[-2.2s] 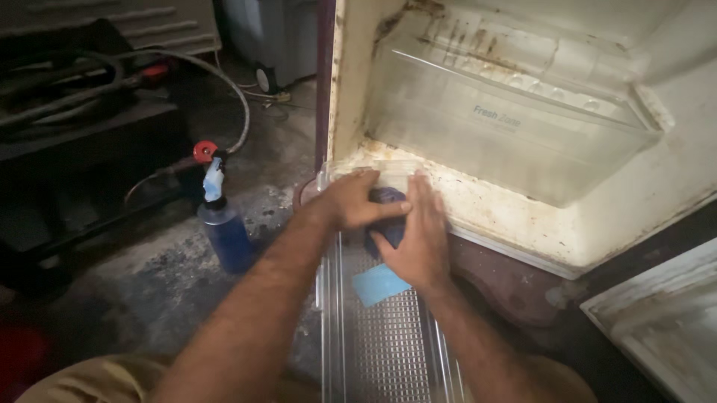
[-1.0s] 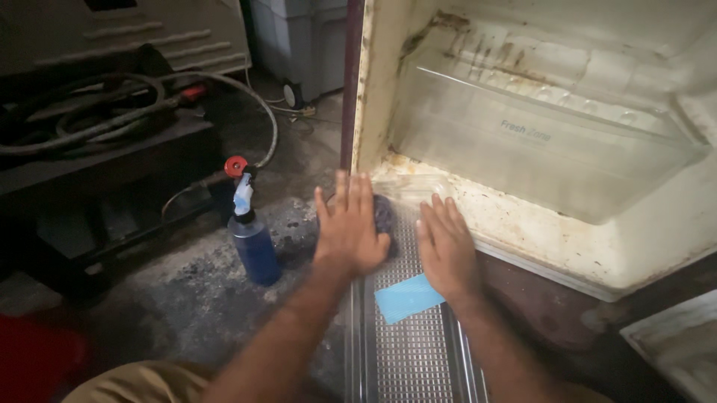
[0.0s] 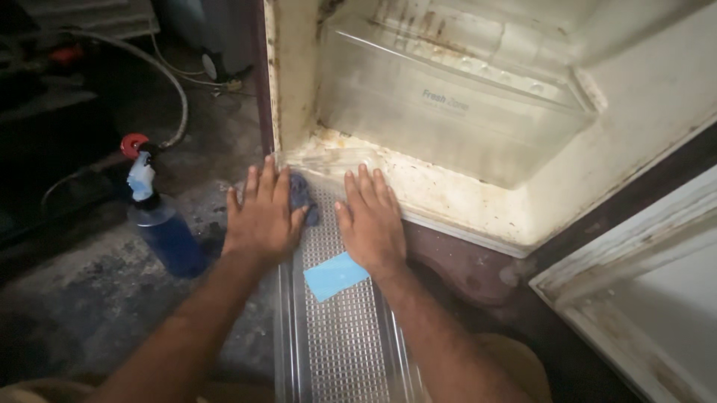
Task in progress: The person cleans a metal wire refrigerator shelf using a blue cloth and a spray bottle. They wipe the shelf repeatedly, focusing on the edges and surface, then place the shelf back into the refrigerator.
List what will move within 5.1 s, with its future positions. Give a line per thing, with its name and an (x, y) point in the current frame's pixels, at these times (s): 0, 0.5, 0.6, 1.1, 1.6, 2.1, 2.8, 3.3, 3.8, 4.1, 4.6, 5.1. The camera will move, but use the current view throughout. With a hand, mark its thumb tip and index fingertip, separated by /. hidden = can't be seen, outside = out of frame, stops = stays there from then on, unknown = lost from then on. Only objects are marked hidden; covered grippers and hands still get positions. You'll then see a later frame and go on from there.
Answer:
dark blue cloth: (298, 198) (295, 194) (294, 191) (273, 191) (275, 191) (279, 205) (310, 195) (322, 196) (313, 189) (313, 218) (316, 213) (321, 218)
left hand: (303, 210)/(281, 167) (302, 206)/(268, 166) (302, 201)/(264, 161) (286, 191)/(289, 197) (287, 195)/(282, 186) (291, 212)/(285, 225) (332, 214)/(298, 159) (326, 203)/(310, 164) (320, 194)/(295, 154) (317, 224)/(295, 181) (320, 220)/(297, 180) (327, 228)/(303, 186)

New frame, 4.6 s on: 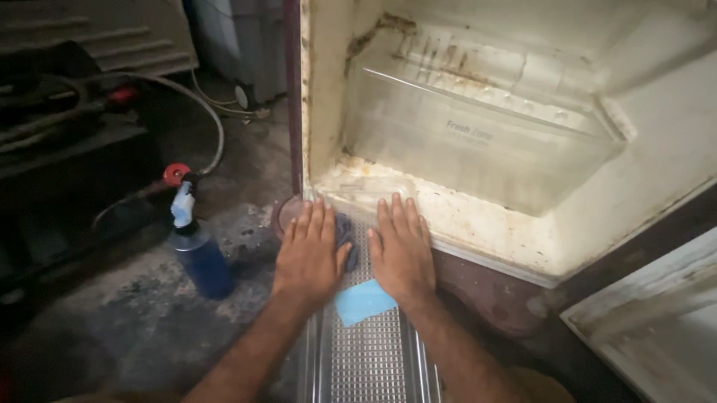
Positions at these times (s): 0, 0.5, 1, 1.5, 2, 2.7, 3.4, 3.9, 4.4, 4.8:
dark blue cloth: (344, 238) (348, 244) (365, 234) (387, 247) (385, 235) (381, 209) (390, 239) (384, 223) (386, 223) (393, 237)
left hand: (348, 246)/(326, 206) (354, 253)/(332, 212) (370, 242)/(353, 200) (393, 246)/(376, 187) (341, 236)/(327, 185) (384, 245)/(362, 199) (384, 244)/(364, 201) (383, 243)/(362, 200) (384, 242)/(365, 199) (383, 244)/(368, 201)
right hand: (370, 233)/(383, 200) (373, 230)/(386, 198) (376, 233)/(387, 200) (369, 242)/(376, 216) (399, 221)/(411, 201) (387, 218)/(393, 188) (400, 249)/(396, 216) (396, 233)/(395, 200) (398, 228)/(398, 199) (403, 248)/(401, 216)

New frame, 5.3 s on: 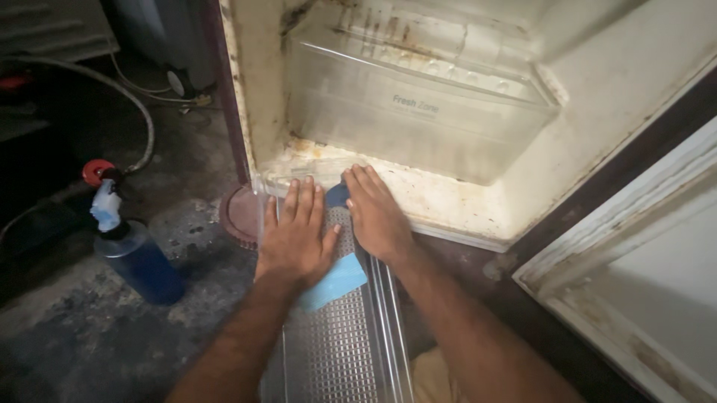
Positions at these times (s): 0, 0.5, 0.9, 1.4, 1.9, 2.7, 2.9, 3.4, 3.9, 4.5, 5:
dark blue cloth: (338, 196) (346, 242) (344, 229) (343, 219) (345, 236) (323, 216) (327, 234) (314, 204) (312, 201) (303, 214) (304, 215)
left hand: (336, 227)/(316, 187) (335, 229)/(314, 186) (331, 228)/(312, 186) (329, 229)/(313, 186) (330, 228)/(313, 184) (321, 224)/(303, 204) (315, 225)/(298, 194) (314, 218)/(293, 177) (316, 216)/(289, 176) (306, 229)/(278, 188) (309, 226)/(279, 185)
right hand: (351, 201)/(348, 171) (356, 250)/(353, 216) (352, 243)/(351, 209) (351, 226)/(347, 193) (356, 238)/(352, 212) (373, 204)/(364, 194) (380, 203)/(365, 192) (363, 207)/(351, 189) (346, 215)/(354, 189) (341, 220)/(351, 195) (338, 222)/(351, 190)

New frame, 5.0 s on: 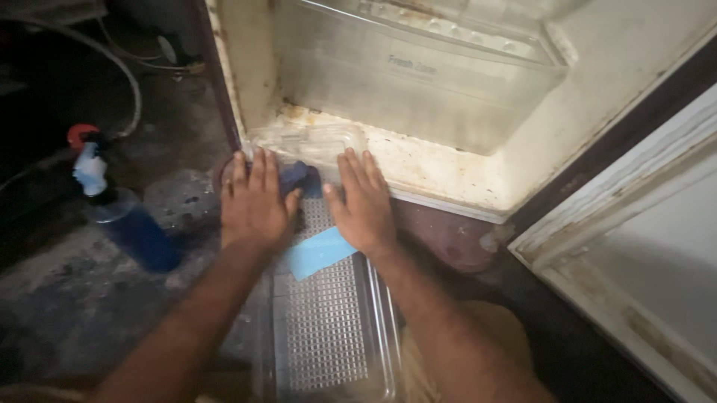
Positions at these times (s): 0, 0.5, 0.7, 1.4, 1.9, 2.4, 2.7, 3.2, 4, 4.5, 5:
dark blue cloth: (294, 179) (307, 222) (307, 192) (335, 195) (320, 184) (341, 211) (336, 189) (332, 183) (338, 205) (332, 167) (339, 176)
left hand: (299, 191)/(267, 148) (311, 236)/(277, 185) (310, 203)/(273, 158) (336, 216)/(321, 152) (321, 182)/(294, 143) (337, 202)/(305, 153) (335, 203)/(308, 156) (336, 205)/(307, 156) (346, 232)/(311, 154) (340, 259)/(309, 165) (342, 260)/(310, 163)
right hand: (328, 187)/(342, 154) (336, 180)/(339, 157) (341, 180)/(341, 157) (333, 194)/(343, 153) (322, 207)/(322, 182) (346, 209)/(355, 183) (343, 188)/(352, 162) (341, 182)/(349, 156) (345, 208)/(354, 178) (335, 155)/(359, 125) (345, 163)/(368, 151)

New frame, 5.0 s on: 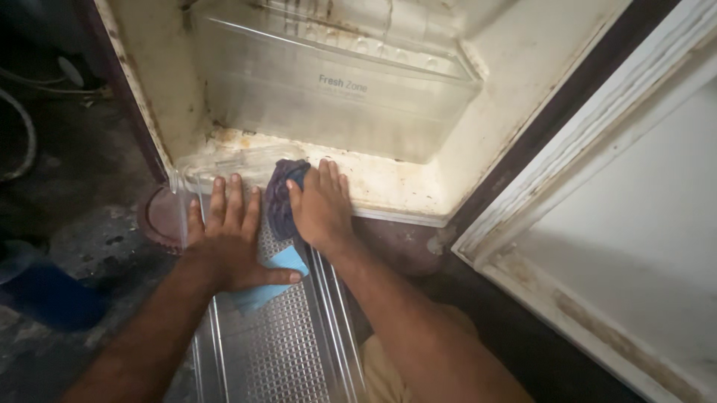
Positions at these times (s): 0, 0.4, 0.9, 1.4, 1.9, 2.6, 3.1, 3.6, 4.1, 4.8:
dark blue cloth: (286, 198) (286, 210) (279, 184) (284, 187) (287, 199) (296, 223) (302, 225) (307, 270) (321, 301) (320, 299)
left hand: (297, 284)/(253, 188) (296, 284)/(255, 191) (298, 285)/(254, 189) (301, 283)/(258, 186) (298, 282)/(257, 186) (299, 284)/(256, 188) (298, 280)/(253, 185) (296, 283)/(253, 185) (285, 270)/(237, 217) (224, 312)/(231, 320)
right hand: (291, 185)/(313, 170) (288, 200)/(272, 176) (279, 184)/(289, 148) (286, 178)/(287, 148) (284, 203)/(291, 165) (294, 229)/(296, 191) (299, 236)/(298, 196) (310, 281)/(308, 241) (319, 313)/(317, 271) (316, 302)/(319, 258)

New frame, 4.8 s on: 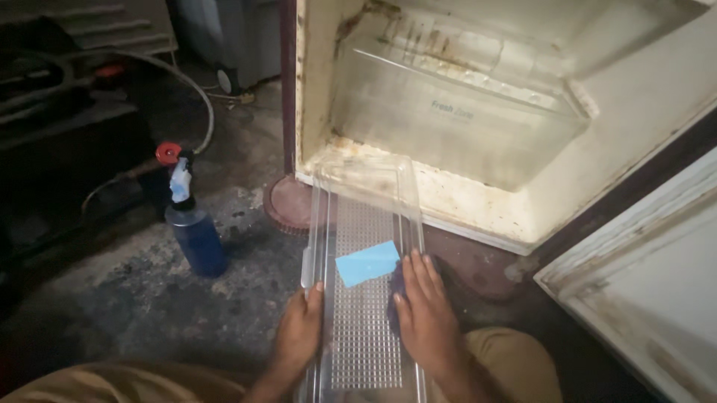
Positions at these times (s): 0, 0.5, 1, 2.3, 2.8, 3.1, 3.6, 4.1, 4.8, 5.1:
clear plastic refrigerator shelf with light blue label: (365, 266) (361, 275) (368, 280) (389, 297) (409, 301) (415, 301) (415, 306) (418, 304) (383, 282) (390, 284)
dark blue cloth: (403, 294) (391, 294) (366, 282) (380, 294) (392, 291) (413, 257) (401, 268) (429, 261) (352, 252) (355, 258)
left hand: (315, 290)/(315, 300) (306, 281)/(307, 295) (317, 269)/(315, 291) (356, 271)/(346, 290) (370, 272)/(358, 270) (369, 270)/(356, 270) (370, 271)/(356, 263) (426, 268)/(404, 225) (347, 244)/(317, 241) (351, 254)/(323, 254)
right hand: (400, 297)/(408, 258) (388, 296)/(404, 256) (356, 300)/(356, 267) (375, 299)/(377, 259) (388, 291)/(391, 253) (408, 257)/(413, 227) (391, 258)/(402, 228) (441, 233)/(444, 212) (401, 222)/(413, 189) (385, 200)/(401, 168)

